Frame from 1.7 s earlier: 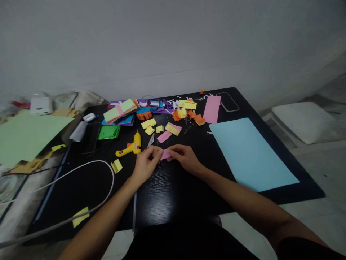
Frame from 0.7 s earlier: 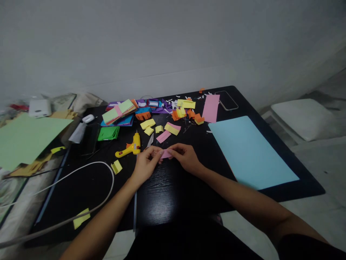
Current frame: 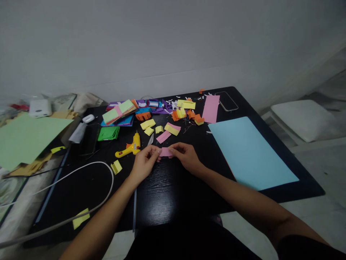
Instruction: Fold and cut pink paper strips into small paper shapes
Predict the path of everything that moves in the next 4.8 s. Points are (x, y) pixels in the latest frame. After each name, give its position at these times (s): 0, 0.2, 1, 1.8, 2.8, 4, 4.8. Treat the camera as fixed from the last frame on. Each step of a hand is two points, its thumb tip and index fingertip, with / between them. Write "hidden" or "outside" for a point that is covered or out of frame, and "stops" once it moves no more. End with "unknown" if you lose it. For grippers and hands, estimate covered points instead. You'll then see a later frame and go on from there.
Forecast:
small folded pink paper strip: (166, 152) (166, 152) (164, 157) (165, 158) (164, 159) (164, 160) (161, 155)
right hand: (168, 150)/(168, 150) (168, 149)/(168, 149) (165, 156)/(164, 152) (166, 154)/(168, 151) (165, 154)/(165, 152) (166, 154)/(166, 155) (164, 157)/(166, 157)

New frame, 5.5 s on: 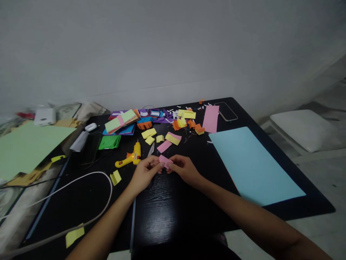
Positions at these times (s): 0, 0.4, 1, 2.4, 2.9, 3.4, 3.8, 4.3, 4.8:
small folded pink paper strip: (165, 161) (165, 164) (167, 168) (167, 163) stops

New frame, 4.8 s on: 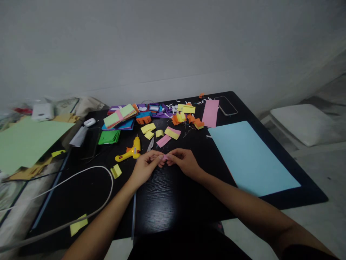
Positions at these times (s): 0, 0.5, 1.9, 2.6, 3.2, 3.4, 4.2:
small folded pink paper strip: (165, 157) (165, 159) (166, 157) (169, 156) (171, 151) (172, 149) (173, 149)
black-handled scissors: (150, 146) (150, 146) (150, 146) (150, 146) (148, 156) (147, 156) (157, 162)
left hand: (164, 156)/(165, 157) (165, 159)/(165, 159) (164, 157)/(165, 157) (146, 152)/(148, 152) (147, 172)/(140, 166) (148, 169)/(142, 171) (154, 177)/(147, 183)
right hand: (166, 156)/(166, 157) (165, 159)/(167, 161) (166, 159)/(167, 157) (168, 160)/(170, 153) (170, 154)/(171, 147) (170, 152)/(172, 145) (172, 150)/(174, 146)

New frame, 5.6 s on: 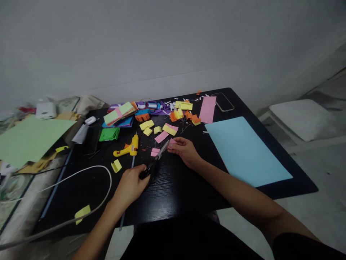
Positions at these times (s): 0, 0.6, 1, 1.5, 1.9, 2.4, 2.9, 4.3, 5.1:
small folded pink paper strip: (172, 144) (171, 143) (174, 144) (168, 148) (164, 149) (164, 148) (163, 150) (169, 144) (172, 141)
black-handled scissors: (157, 158) (151, 154) (157, 152) (163, 143) stops
yellow hot glue gun: (132, 147) (132, 147) (132, 147) (132, 147) (132, 147) (132, 147) (132, 147) (135, 146) (152, 148)
left hand: (152, 172)/(147, 179) (150, 166)/(143, 172) (153, 163)/(149, 162) (161, 150)/(162, 144) (162, 150)/(162, 148) (162, 150)/(161, 149) (164, 151)/(163, 149) (130, 153)/(132, 146) (155, 154)/(154, 149)
right hand: (169, 145)/(171, 141) (169, 144)/(172, 139) (171, 145)/(171, 142) (166, 151)/(168, 148) (165, 152)/(165, 147) (164, 151)/(166, 149) (164, 152)/(166, 149) (166, 149)/(170, 141) (171, 141)/(173, 140)

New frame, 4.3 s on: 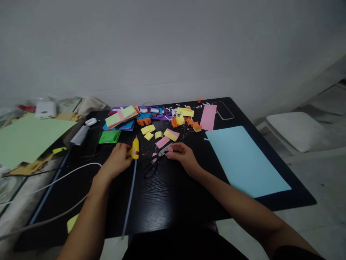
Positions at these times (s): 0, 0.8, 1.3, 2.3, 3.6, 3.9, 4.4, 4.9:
small folded pink paper strip: (170, 149) (173, 147) (172, 147) (172, 146) (167, 151) (162, 155) (164, 159) (165, 156)
yellow hot glue gun: (135, 149) (154, 153) (158, 154) (160, 159) (143, 146) (147, 148) (151, 152) (151, 153)
left hand: (130, 157)/(132, 149) (156, 159)/(155, 154) (159, 160)/(157, 160) (161, 163)/(158, 163) (152, 147)/(150, 149) (159, 151)/(156, 155) (162, 157)/(157, 156) (160, 156)/(156, 155)
right hand: (168, 154)/(171, 147) (172, 147)/(174, 145) (171, 148)/(171, 146) (172, 148)/(170, 144) (169, 153)/(169, 150) (165, 158)/(165, 154) (163, 160)/(167, 156) (165, 156)/(167, 154)

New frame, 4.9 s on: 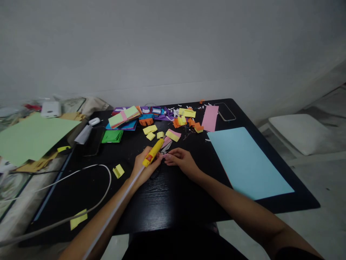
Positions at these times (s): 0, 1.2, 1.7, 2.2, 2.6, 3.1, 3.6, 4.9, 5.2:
right hand: (167, 156)/(169, 154) (166, 164)/(165, 154) (166, 162)/(165, 153) (167, 159)/(168, 154) (167, 160)/(167, 155) (167, 160)/(167, 155) (168, 155)/(166, 155) (167, 156)/(166, 154) (170, 153)/(174, 152)

